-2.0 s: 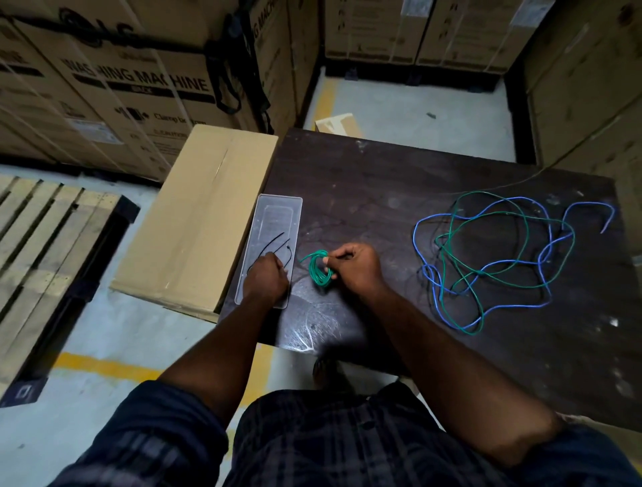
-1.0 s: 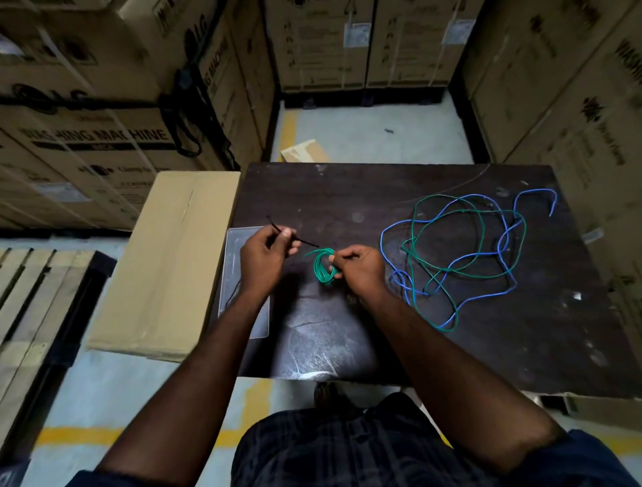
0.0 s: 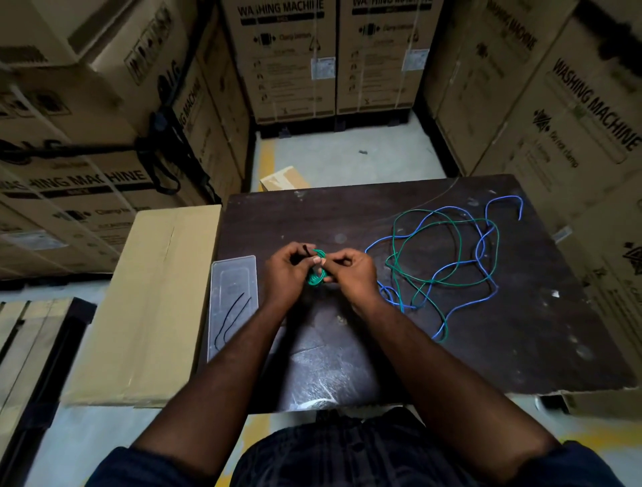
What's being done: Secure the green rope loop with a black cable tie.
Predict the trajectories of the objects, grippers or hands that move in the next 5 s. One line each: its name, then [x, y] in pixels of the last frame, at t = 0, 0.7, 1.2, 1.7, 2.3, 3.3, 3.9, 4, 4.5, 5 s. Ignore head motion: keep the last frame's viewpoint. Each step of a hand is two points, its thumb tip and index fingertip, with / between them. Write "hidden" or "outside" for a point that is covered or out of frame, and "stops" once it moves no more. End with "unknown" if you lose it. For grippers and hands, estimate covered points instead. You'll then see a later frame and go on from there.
small green rope coil: [317, 269] [321, 272] [326, 273] [326, 275] [327, 274] [332, 278] [333, 279] [334, 279] [335, 278] [334, 286]
black cable tie: [311, 256] [316, 252] [323, 252] [323, 256] [322, 252] [328, 257] stops
left hand: [316, 261]/[312, 258] [321, 261]/[319, 257] [315, 248]/[317, 247] [318, 251]/[319, 247] [317, 256]/[319, 252] [323, 260]/[325, 255] stops
right hand: [320, 262]/[326, 260] [323, 266]/[326, 255] [330, 265]/[332, 259] [327, 268]/[331, 261] [327, 267]/[328, 252] [333, 268]/[336, 263] [335, 267]/[336, 261] [336, 266]/[337, 262] [337, 266]/[340, 263] [331, 275]/[335, 269]

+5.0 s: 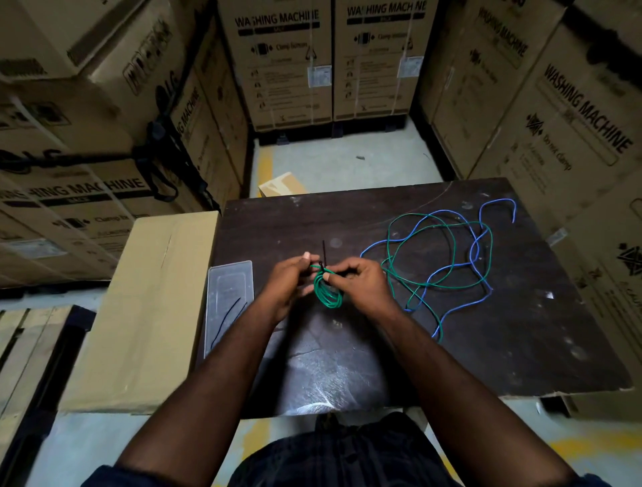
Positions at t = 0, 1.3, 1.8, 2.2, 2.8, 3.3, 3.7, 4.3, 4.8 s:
small green rope coil: [327, 289] [334, 290] [337, 290] [337, 293] [340, 296] [343, 300] stops
black cable tie: [324, 259] [314, 271] [321, 269] [320, 271] [319, 276] [320, 282] stops
left hand: [311, 255]/[322, 257] [306, 256]/[308, 253] [313, 264]/[319, 261] [313, 265]/[318, 264] [313, 270]/[318, 268] [315, 275]/[319, 273] [315, 277]/[319, 274] [319, 280]/[322, 281] [315, 280]/[317, 284]
right hand: [325, 278]/[328, 272] [324, 273]/[320, 274] [326, 272]/[322, 275] [325, 274]/[321, 279] [324, 279]/[322, 283] [326, 283]/[326, 287] [327, 283]/[331, 285] [329, 286]/[330, 290] [325, 285]/[326, 289]

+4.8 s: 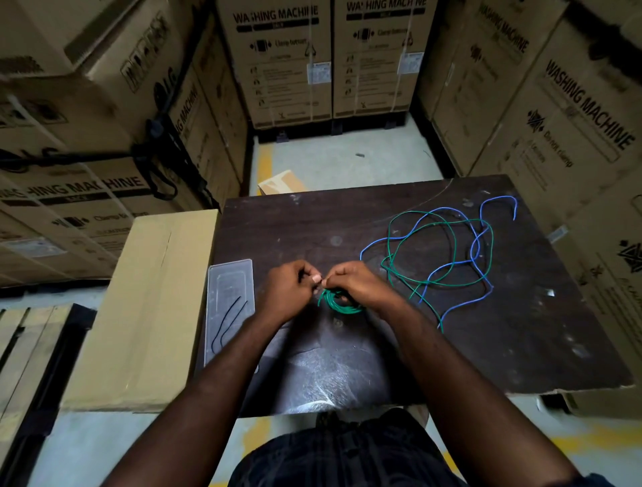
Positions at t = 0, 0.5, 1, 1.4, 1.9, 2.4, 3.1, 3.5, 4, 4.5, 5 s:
small green rope coil: [341, 300] [338, 299] [336, 294] [335, 284] [341, 275] [338, 285] [345, 283] [346, 284] [344, 285] [331, 292] [323, 288]
black cable tie: [321, 285] [317, 276] [314, 267] [313, 263] [322, 248] [311, 256] [318, 268] [320, 275] [322, 282] [313, 269] [305, 268]
left hand: [315, 278]/[317, 282] [294, 264]/[305, 269] [294, 252]/[307, 257] [295, 252]/[305, 254] [300, 225]/[309, 231] [291, 252]/[304, 250] [311, 252]/[306, 243] [307, 259]/[313, 251] [306, 261]/[308, 258] [296, 251]/[292, 243] [292, 250]/[291, 241]
right hand: [325, 284]/[326, 288] [326, 281]/[325, 284] [326, 280]/[323, 274] [328, 272]/[326, 263] [339, 262]/[332, 251] [329, 260]/[328, 270] [328, 276]/[330, 279] [328, 278]/[325, 274] [330, 281]/[328, 279] [319, 282]/[316, 277] [310, 277]/[307, 277]

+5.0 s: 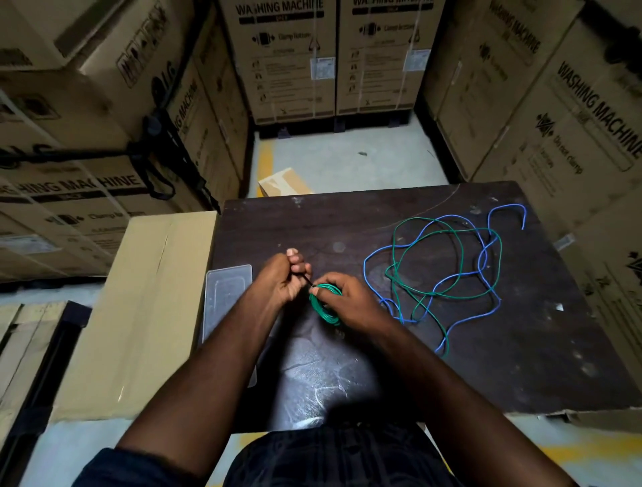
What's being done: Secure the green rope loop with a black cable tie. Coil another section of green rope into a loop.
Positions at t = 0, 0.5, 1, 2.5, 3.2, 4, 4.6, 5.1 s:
small green rope coil: [326, 303] [316, 288] [296, 270] [296, 239] stops
black cable tie: [308, 280] [312, 250] [295, 241] [299, 218] stops
long green rope: [435, 272] [435, 272] [435, 272] [437, 266] [437, 279] [432, 287] [442, 296] [446, 298]
long blue rope: [449, 276] [449, 276] [449, 276] [454, 268] [493, 289] [613, 312] stops
left hand: [294, 260]/[293, 252] [287, 254]/[289, 255] [290, 270]/[292, 273] [362, 304]/[358, 299] [410, 336]/[413, 330] [444, 313]/[441, 306] [461, 279]/[464, 285] [452, 268]/[454, 275]
right hand: [313, 291]/[310, 291] [313, 274]/[310, 274] [302, 269]/[305, 269] [387, 290]/[380, 283] [437, 344]/[430, 339] [472, 280]/[470, 276] [484, 281]/[475, 289] [517, 294]/[506, 302]

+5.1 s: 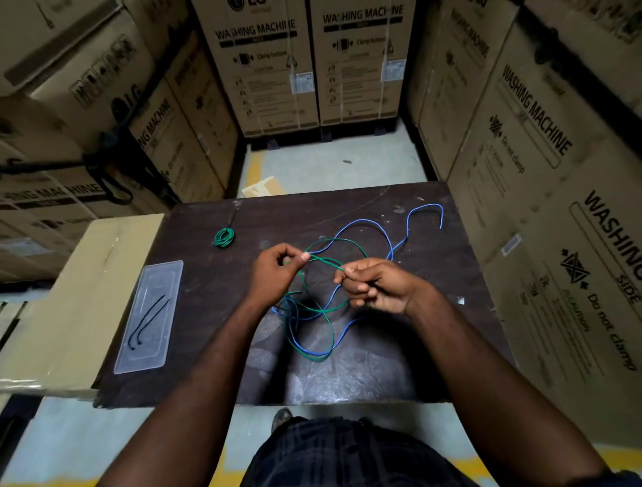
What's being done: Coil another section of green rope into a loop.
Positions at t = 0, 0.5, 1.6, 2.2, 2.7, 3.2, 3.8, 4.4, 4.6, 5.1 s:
long green rope: [323, 286] [324, 285] [323, 294] [322, 296] [322, 303] [336, 291] [327, 286] [307, 302] [306, 300] [312, 302]
left hand: [307, 255]/[304, 260] [316, 264]/[325, 273] [324, 251]/[325, 256] [325, 255]/[326, 259] [327, 267]/[330, 276] [339, 292]/[350, 301] [331, 249]/[332, 264] [308, 225]/[313, 239] [309, 241]/[308, 259] [330, 278]/[331, 296]
right hand: [341, 275]/[333, 283] [354, 227]/[340, 212] [331, 275]/[308, 284] [331, 279]/[317, 288] [340, 261]/[322, 262] [384, 218]/[368, 211] [348, 255]/[336, 257] [333, 278]/[316, 288] [341, 260]/[327, 271] [370, 224]/[352, 217]

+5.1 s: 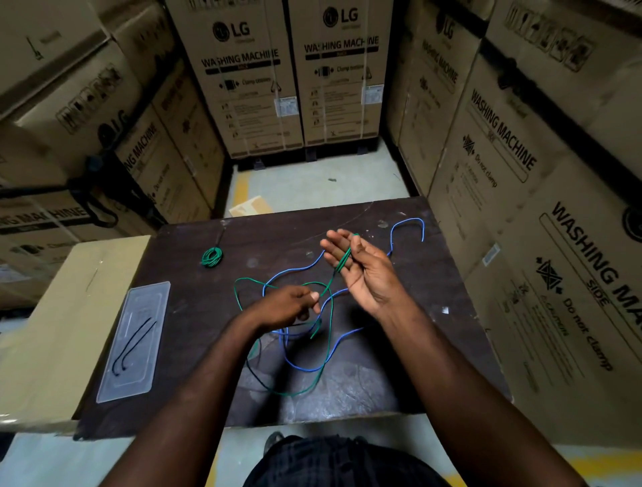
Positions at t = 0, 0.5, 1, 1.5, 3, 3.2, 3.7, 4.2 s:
long green rope: [301, 316] [307, 321] [292, 311] [294, 314] [291, 315] [288, 319] [294, 324] [283, 311]
left hand: [318, 292]/[319, 310] [327, 310]/[335, 319] [301, 264]/[300, 281] [294, 261]/[292, 273] [282, 268]/[278, 277] [279, 272]/[272, 281] [248, 299]/[243, 307] [204, 311]/[213, 306]
right hand: [353, 238]/[337, 232] [329, 256]/[320, 254] [320, 278]/[313, 292] [315, 287]/[312, 300] [313, 286]/[308, 303] [311, 281]/[313, 294] [352, 236]/[348, 247] [379, 221]/[378, 228]

